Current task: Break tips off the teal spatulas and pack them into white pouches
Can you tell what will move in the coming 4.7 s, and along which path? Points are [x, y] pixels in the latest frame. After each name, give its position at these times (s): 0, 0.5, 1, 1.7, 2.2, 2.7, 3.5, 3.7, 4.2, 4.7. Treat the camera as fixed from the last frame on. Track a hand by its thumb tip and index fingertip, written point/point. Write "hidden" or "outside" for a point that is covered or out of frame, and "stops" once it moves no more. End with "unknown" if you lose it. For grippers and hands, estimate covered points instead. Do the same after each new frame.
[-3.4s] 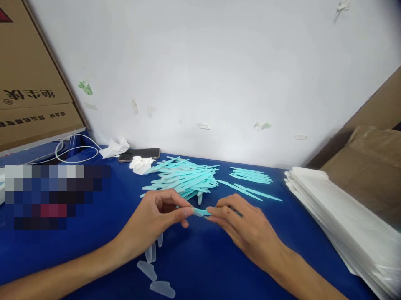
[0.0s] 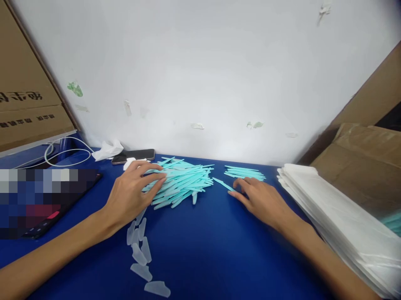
teal plastic spatula: [230, 188] [230, 189] [233, 186] [206, 198] [203, 202] [177, 179] hidden hidden hidden hidden
teal plastic spatula: hidden hidden hidden hidden hidden hidden hidden [237, 182] [236, 182] [219, 193]
clear plastic cap: [142, 227] [142, 227] [156, 222] [175, 192] [177, 193] [161, 181] hidden hidden hidden hidden
clear plastic cap: [146, 249] [146, 249] [146, 249] [146, 249] [146, 249] [146, 249] [146, 249] [146, 249] [162, 246] [173, 220]
left hand: [164, 183]/[166, 179] [149, 223]/[155, 224] [163, 219]/[160, 220] [177, 188]/[169, 190] [179, 193]/[169, 194] [169, 183]/[163, 183] [162, 178]/[164, 174] [163, 199]/[162, 201] [161, 248]/[163, 244] [178, 216]/[182, 217]
right hand: [234, 190]/[236, 189] [239, 191]/[237, 192] [240, 190]/[239, 189] [220, 205]/[215, 205] [219, 206]/[212, 207] [232, 184]/[225, 174] unknown

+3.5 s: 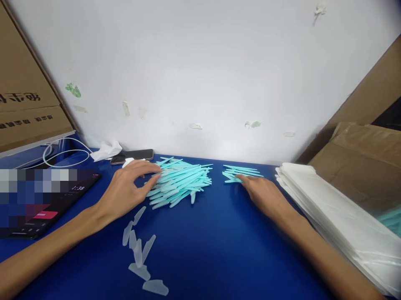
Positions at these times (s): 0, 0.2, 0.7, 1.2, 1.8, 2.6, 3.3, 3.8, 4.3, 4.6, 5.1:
teal plastic spatula: hidden [236, 181] [234, 181] [217, 192] [209, 208] [206, 214] [177, 179] hidden hidden hidden hidden
teal plastic spatula: hidden hidden hidden [238, 185] [238, 185] [238, 185] [238, 185] [238, 185] [234, 180] [232, 178] [222, 182]
clear plastic cap: [148, 247] [148, 247] [160, 245] [171, 219] [172, 213] [186, 215] [162, 182] hidden hidden hidden hidden
clear plastic cap: [140, 272] [140, 272] [140, 272] [140, 272] [140, 272] [140, 272] [140, 272] [140, 272] [140, 272] [140, 272] [174, 231]
left hand: [161, 178]/[162, 174] [161, 198]/[161, 201] [160, 247]/[162, 243] [176, 215]/[180, 216] [176, 217]/[186, 202] [184, 216]/[194, 213] [163, 188]/[173, 181] [161, 190]/[171, 187] [165, 219]/[167, 220] [131, 289]/[153, 262] [178, 233]/[174, 233]

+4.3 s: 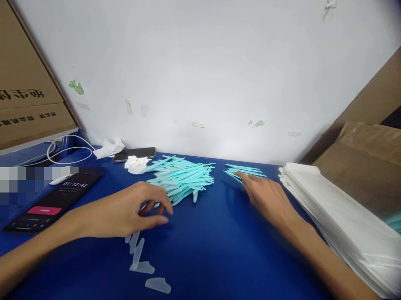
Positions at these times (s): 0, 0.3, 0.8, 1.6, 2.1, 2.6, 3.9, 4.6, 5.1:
teal plastic spatula: [238, 179] [237, 178] [228, 181] [206, 207] [195, 203] [177, 176] hidden hidden hidden
teal plastic spatula: hidden hidden hidden [246, 180] [246, 180] [246, 180] [242, 182] [242, 182] [226, 191]
clear plastic cap: [143, 268] [143, 268] [176, 230] [184, 206] [177, 203] [160, 178] hidden hidden hidden
clear plastic cap: [158, 285] [158, 285] [158, 285] [158, 285] [158, 285] [158, 285] [171, 271] [185, 209] [183, 199]
left hand: [168, 217]/[169, 218] [134, 287]/[155, 260] [180, 232]/[177, 231] [184, 209]/[189, 208] [179, 205]/[187, 201] [164, 183]/[172, 175] [160, 264]/[168, 269] [177, 212]/[184, 215] [176, 205]/[183, 202]
right hand: [248, 184]/[237, 173] [243, 183]/[235, 174] [232, 186]/[227, 180] [213, 210]/[204, 204] [219, 199]/[211, 185] [242, 177]/[240, 170] [244, 181]/[245, 184] [257, 186]/[245, 186] [227, 193]/[224, 191]

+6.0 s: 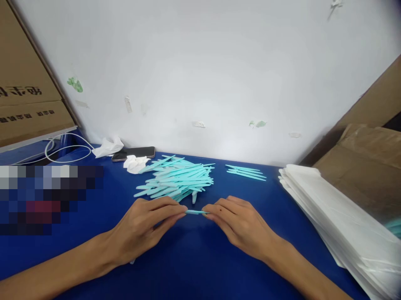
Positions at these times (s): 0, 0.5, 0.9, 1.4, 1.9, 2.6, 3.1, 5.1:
teal plastic spatula: [246, 175] [246, 175] [244, 176] [241, 178] [239, 180] [242, 175] [210, 202] [226, 197]
clear plastic cap: [134, 238] [134, 238] [134, 238] [134, 238] [134, 238] [180, 212] [173, 192] [209, 196]
left hand: [180, 215]/[190, 209] [180, 214]/[191, 209] [178, 215]/[188, 213] [180, 216]/[181, 214] [131, 243]/[148, 233] [178, 209]/[183, 209] [177, 188]/[174, 190] unknown
right hand: [210, 216]/[204, 212] [211, 216]/[204, 212] [236, 182]/[231, 177] [252, 183]/[240, 179] [251, 184]/[238, 179] [246, 178]/[239, 173] [227, 205]/[209, 198] [247, 178]/[241, 170]

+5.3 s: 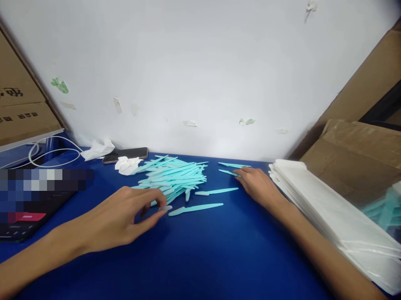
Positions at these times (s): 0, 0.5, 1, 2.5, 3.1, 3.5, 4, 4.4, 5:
teal plastic spatula: [234, 174] [224, 176] [201, 206] [199, 200] [199, 202] [199, 204] [200, 204] [198, 206] [220, 177]
clear plastic cap: [165, 209] [174, 207] [167, 197] [171, 196] [172, 201] [173, 203] [174, 203] [178, 207] [206, 173]
left hand: [163, 215]/[164, 214] [170, 213]/[175, 210] [174, 198]/[168, 199] [172, 193]/[167, 203] [174, 198]/[166, 209] [173, 202]/[166, 211] [174, 203]/[167, 212] [176, 211]/[170, 215] [163, 203]/[154, 215]
right hand: [238, 176]/[234, 174] [231, 181]/[227, 178] [210, 208]/[203, 205] [211, 204]/[204, 197] [211, 203]/[205, 198] [211, 203]/[204, 199] [213, 203]/[205, 201] [211, 207]/[202, 203] [226, 183]/[221, 179]

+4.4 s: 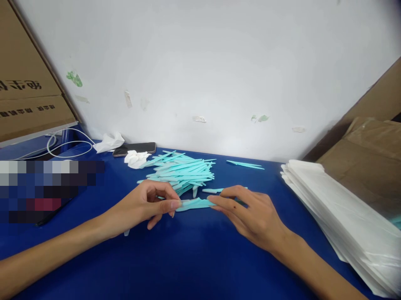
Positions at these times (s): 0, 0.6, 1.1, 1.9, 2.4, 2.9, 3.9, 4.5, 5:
teal plastic spatula: [207, 203] [231, 175] [233, 180] stops
teal plastic spatula: [244, 166] [244, 166] [244, 166] [245, 171] [247, 176] [208, 197] [203, 204] [238, 181] [238, 182]
teal plastic spatula: [246, 163] [246, 163] [246, 163] [246, 171] [245, 170] [246, 176] stops
clear plastic cap: [186, 203] [215, 170] [218, 174] stops
clear plastic cap: hidden hidden [139, 209] [161, 179] [171, 189] [171, 187] [184, 198] [221, 175] [220, 174]
clear plastic cap: [127, 232] [127, 232] [127, 232] [127, 232] [127, 232] [127, 232] [127, 232] [127, 232] [135, 214]
left hand: [185, 206]/[178, 210] [171, 198]/[162, 209] [145, 206]/[134, 209] [166, 187]/[159, 188] [177, 188]/[171, 188] [173, 179]/[172, 182] [184, 198]/[182, 200] unknown
right hand: [220, 204]/[211, 200] [237, 181]/[231, 177] [240, 176]/[234, 174] [251, 173]/[246, 172] [250, 172]/[248, 172] [220, 201]/[213, 197] [214, 210]/[207, 206] [243, 178]/[240, 182] [247, 175]/[243, 169]

